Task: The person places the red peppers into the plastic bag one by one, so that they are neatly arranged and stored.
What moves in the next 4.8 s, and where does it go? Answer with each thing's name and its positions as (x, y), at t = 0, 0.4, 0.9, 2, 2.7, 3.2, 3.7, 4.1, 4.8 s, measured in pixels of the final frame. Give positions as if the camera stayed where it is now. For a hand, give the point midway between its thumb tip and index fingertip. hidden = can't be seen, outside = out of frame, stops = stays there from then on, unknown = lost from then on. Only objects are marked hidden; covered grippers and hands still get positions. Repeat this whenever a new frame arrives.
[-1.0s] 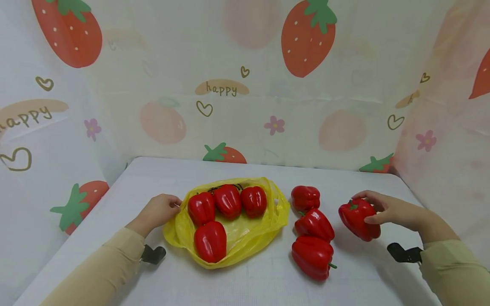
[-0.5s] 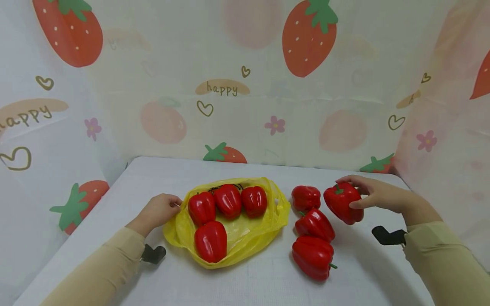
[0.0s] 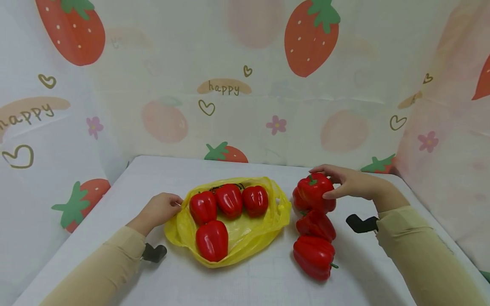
red bell pepper: (316, 193) (295, 190) (266, 189) (241, 205) (240, 222) (239, 228) stops
right hand: (308, 182) (287, 180) (262, 180) (237, 195) (238, 210) (239, 217) (239, 221) (239, 220) (243, 217)

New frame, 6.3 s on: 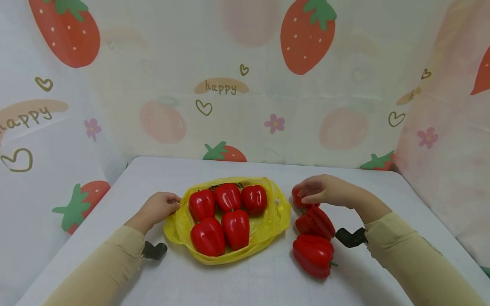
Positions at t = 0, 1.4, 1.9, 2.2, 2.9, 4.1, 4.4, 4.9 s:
red bell pepper: (315, 224) (314, 223) (312, 223) (311, 223) (314, 224) (307, 206) (297, 203) (277, 203)
right hand: (292, 194) (305, 215) (300, 217) (299, 218) (303, 219) (300, 196) (291, 192) (275, 196)

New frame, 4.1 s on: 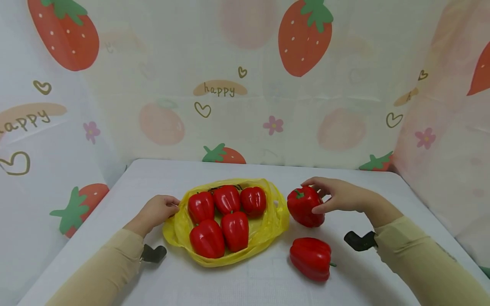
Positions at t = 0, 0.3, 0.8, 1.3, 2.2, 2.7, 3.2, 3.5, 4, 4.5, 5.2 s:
red bell pepper: (305, 207) (296, 204) (276, 204) (268, 206) (258, 210) (261, 219) (258, 213) (257, 215) (259, 225) (260, 230) (259, 230)
right hand: (299, 197) (290, 193) (273, 197) (266, 199) (258, 204) (261, 211) (258, 206) (257, 209) (259, 216) stops

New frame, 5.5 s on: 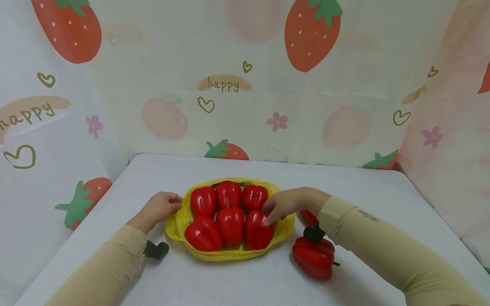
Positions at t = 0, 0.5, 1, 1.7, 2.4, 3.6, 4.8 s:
red bell pepper: (309, 217) (309, 217) (309, 217) (309, 217) (309, 217) (314, 211) (315, 189)
right hand: (260, 218) (263, 213) (276, 196) (305, 187) (315, 188) (309, 201) (310, 182)

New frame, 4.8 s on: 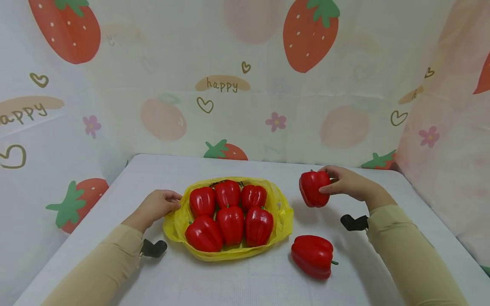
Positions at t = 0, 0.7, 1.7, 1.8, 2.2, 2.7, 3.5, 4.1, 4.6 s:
red bell pepper: (315, 189) (279, 175) (220, 196) (217, 197) (213, 200) (210, 198) stops
right hand: (309, 182) (277, 170) (221, 188) (219, 189) (215, 192) (214, 188) (232, 174) (268, 169) (291, 191)

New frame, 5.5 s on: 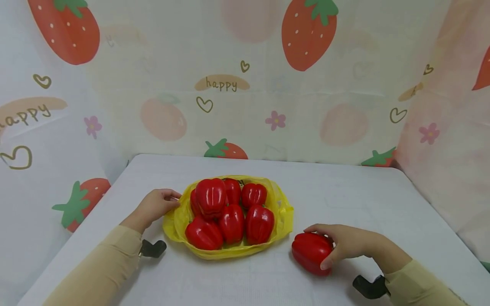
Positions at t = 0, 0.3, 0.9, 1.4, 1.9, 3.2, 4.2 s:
red bell pepper: (312, 252) (315, 250) (317, 235) (319, 229) (318, 233) (315, 218) (255, 184)
right hand: (304, 242) (309, 240) (312, 226) (315, 212) (314, 211) (305, 205) (253, 173)

